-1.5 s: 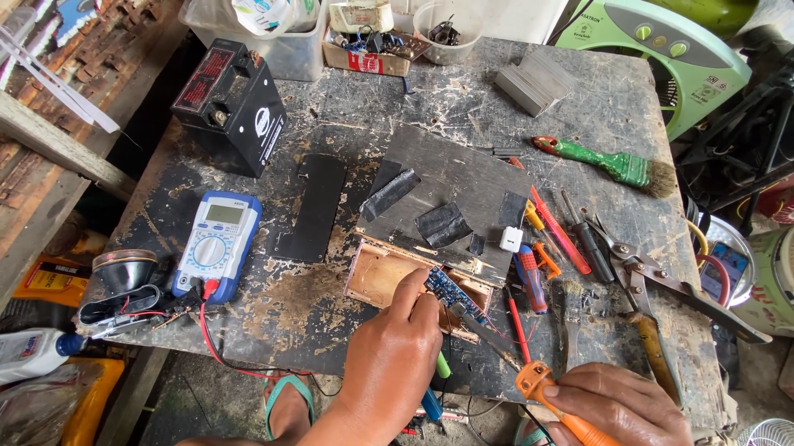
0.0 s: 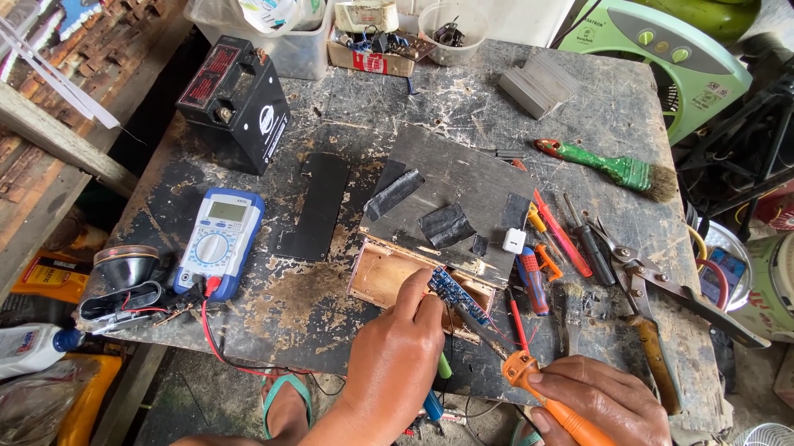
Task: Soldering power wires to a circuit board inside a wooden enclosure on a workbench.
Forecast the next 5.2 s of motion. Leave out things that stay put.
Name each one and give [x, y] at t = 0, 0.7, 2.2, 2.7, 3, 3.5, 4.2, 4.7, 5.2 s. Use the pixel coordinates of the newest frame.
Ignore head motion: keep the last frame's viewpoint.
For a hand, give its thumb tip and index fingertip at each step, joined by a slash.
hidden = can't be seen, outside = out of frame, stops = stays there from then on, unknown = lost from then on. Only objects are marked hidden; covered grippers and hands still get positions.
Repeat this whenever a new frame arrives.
orange soldering iron: [536, 385] [547, 386] [530, 380] [546, 379] [553, 380] [558, 380] [663, 327] [652, 236] [561, 135]
left hand: [445, 334]/[444, 298] [445, 333]/[443, 302] [447, 333]/[440, 305] [448, 334]/[441, 298] [450, 335]/[440, 297] [449, 336]/[442, 295] [443, 334]/[442, 302] [438, 328]/[437, 313] [437, 325]/[436, 314]
right hand: [529, 404]/[528, 377] [540, 407]/[539, 377] [527, 399]/[524, 374] [537, 400]/[540, 370] [551, 404]/[548, 369] [554, 404]/[553, 365] [627, 343]/[649, 312] [620, 254]/[622, 231] [586, 165]/[541, 132]

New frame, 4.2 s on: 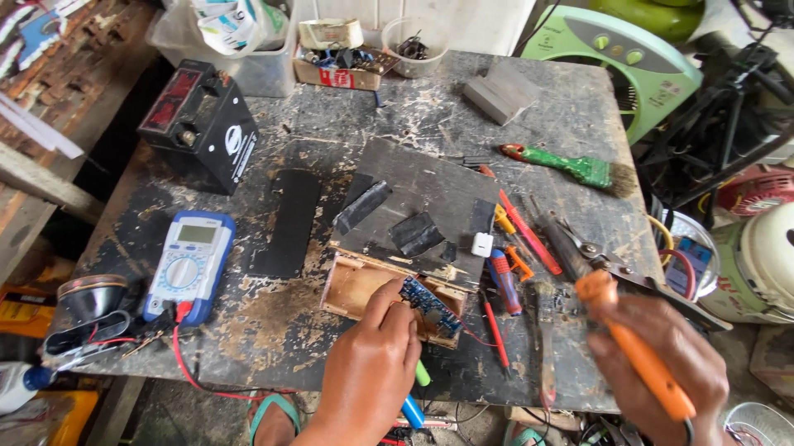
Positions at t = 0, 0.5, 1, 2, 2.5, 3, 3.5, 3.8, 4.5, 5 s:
orange soldering iron: [614, 320] [600, 232] [519, 141] stops
large metal snips: [610, 269] [610, 269] [610, 269] [641, 310] [746, 330] [565, 345] [547, 364] [518, 372] [500, 374] [498, 376]
left hand: [420, 342]/[418, 310] [415, 335]/[413, 321] [413, 333]/[412, 322] [415, 328]/[409, 331] [414, 327]/[416, 324] [417, 332]/[420, 321] [413, 331]/[417, 320] [414, 330]/[417, 322] stops
right hand: [588, 337]/[604, 305] [581, 251]/[581, 229] [549, 167]/[504, 138] [628, 349]/[640, 259] [727, 398]/[712, 300] [579, 360]/[545, 313] [547, 403]/[518, 361] [524, 420]/[512, 428] [492, 421]/[501, 418] [488, 419]/[508, 416]

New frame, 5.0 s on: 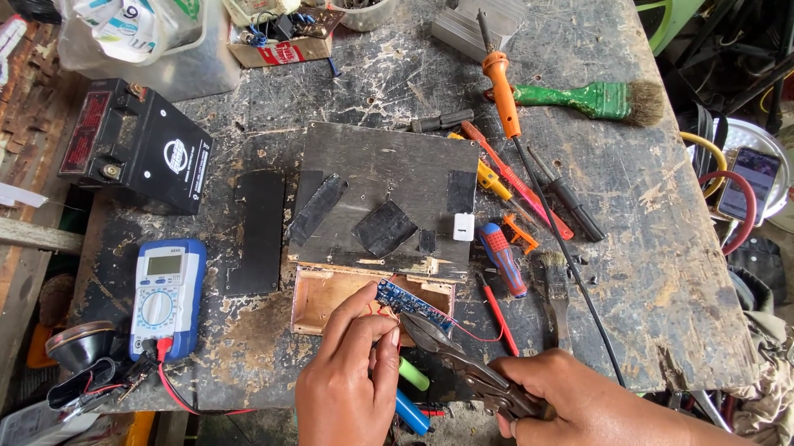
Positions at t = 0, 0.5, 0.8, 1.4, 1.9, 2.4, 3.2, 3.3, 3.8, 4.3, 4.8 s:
large metal snips: [490, 384] [484, 382] [482, 381] [481, 381] [506, 412] [656, 309] [627, 258] [628, 260] [629, 262] [635, 258] [630, 253]
left hand: [395, 335]/[401, 326] [397, 335]/[400, 327] [397, 336]/[399, 325] [396, 335]/[399, 327] [380, 337]/[380, 327] [358, 342]/[359, 342] [391, 328]/[374, 313] [390, 327]/[372, 313] [393, 319]/[372, 308] [395, 316]/[376, 307] [392, 323]/[374, 311]
right hand: [491, 422]/[515, 417] [497, 419]/[505, 412] [494, 415]/[507, 411] [495, 415]/[507, 408] outside/[504, 423] [623, 365]/[612, 341] [584, 293]/[647, 235] [587, 297]/[648, 235] [588, 299]/[648, 236] [594, 298]/[663, 242] [587, 295]/[658, 237]

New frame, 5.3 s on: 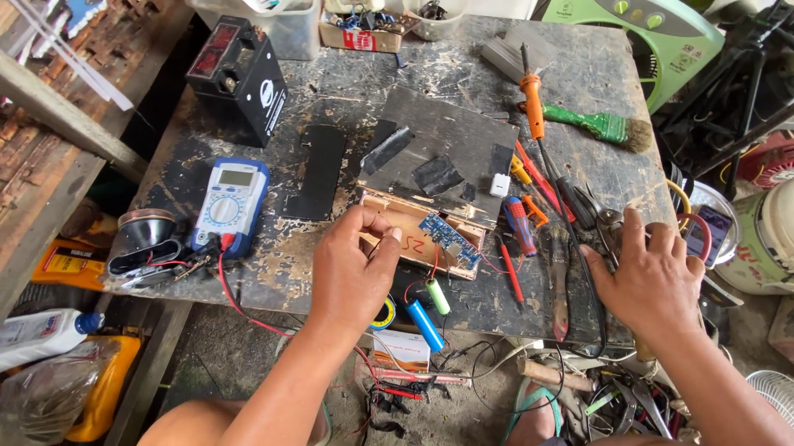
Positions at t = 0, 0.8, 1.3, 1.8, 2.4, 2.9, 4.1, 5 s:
grey cable: hidden hidden hidden hidden [328, 360] [363, 404] [484, 331] [450, 304]
left hand: [392, 233]/[386, 236] [339, 259]/[335, 265] [260, 267]/[264, 257] [163, 267]/[167, 258] [357, 375]/[326, 378] [352, 362]/[360, 362] [480, 366]/[472, 359] [441, 277]/[436, 283]
right hand: [585, 248]/[633, 207] [505, 413]/[497, 398] [383, 377]/[370, 366] [343, 330]/[340, 332] [418, 397]/[412, 390] outside [485, 332]/[476, 315] [462, 295]/[464, 296]

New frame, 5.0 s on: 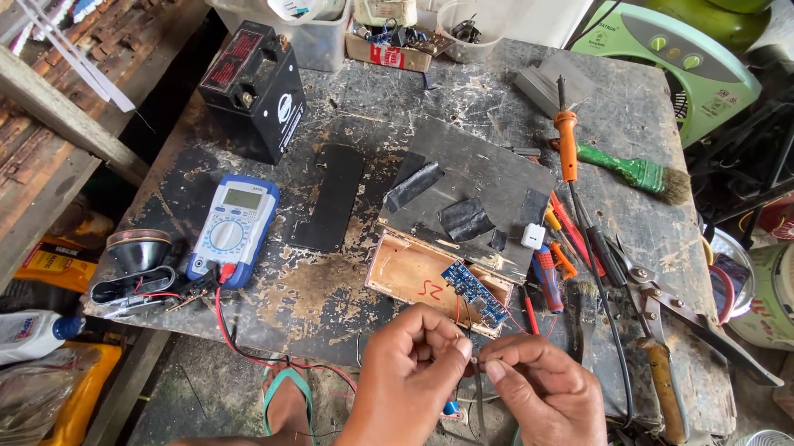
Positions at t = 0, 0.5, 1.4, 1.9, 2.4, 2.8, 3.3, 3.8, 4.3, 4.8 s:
grey cable: [478, 375] [492, 354] [475, 315] [477, 326] [476, 326] [470, 328] [473, 341] [477, 349] [484, 334] [499, 348]
left hand: [468, 342]/[462, 348] [474, 332]/[460, 331] [470, 327]/[475, 314] [469, 327]/[473, 306] [465, 320]/[470, 311] [458, 316]/[460, 306] [456, 327]/[462, 322] [468, 344]/[465, 336] [483, 336]/[479, 332] [493, 341]/[494, 337]
right hand: [492, 367]/[493, 368] [497, 350]/[493, 342] [482, 316]/[474, 313] [490, 324]/[486, 324] [487, 326]/[482, 325] [479, 322]/[478, 322] [479, 337]/[475, 331] [477, 361]/[481, 344] [494, 333]/[491, 327] [511, 338]/[516, 325]

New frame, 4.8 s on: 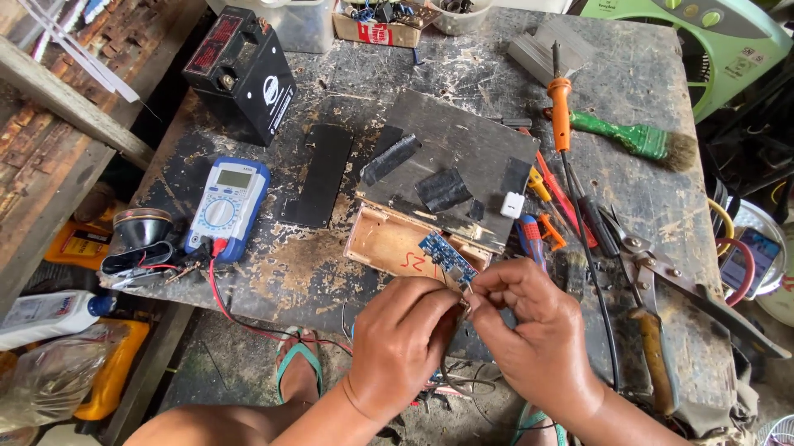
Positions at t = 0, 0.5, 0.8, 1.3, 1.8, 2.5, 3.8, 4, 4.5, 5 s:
grey cable: [462, 310] [468, 323] [450, 304] [441, 295] [430, 289] [425, 288] [430, 301] stops
left hand: [456, 303]/[456, 299] [460, 322]/[457, 320] [433, 306]/[440, 307] [427, 291]/[425, 287] [425, 287]/[424, 285] [426, 288]/[425, 284] [425, 304]/[424, 298] [423, 301]/[425, 299] [428, 302]/[429, 300] [428, 308]/[427, 307]
right hand: [475, 300]/[479, 287] [483, 309]/[481, 290] [460, 294]/[468, 276] [454, 276]/[452, 288] [438, 275]/[436, 273] [421, 279]/[424, 278] [439, 288]/[437, 287] [442, 286]/[439, 283] [444, 284]/[439, 281] [439, 289]/[436, 289]

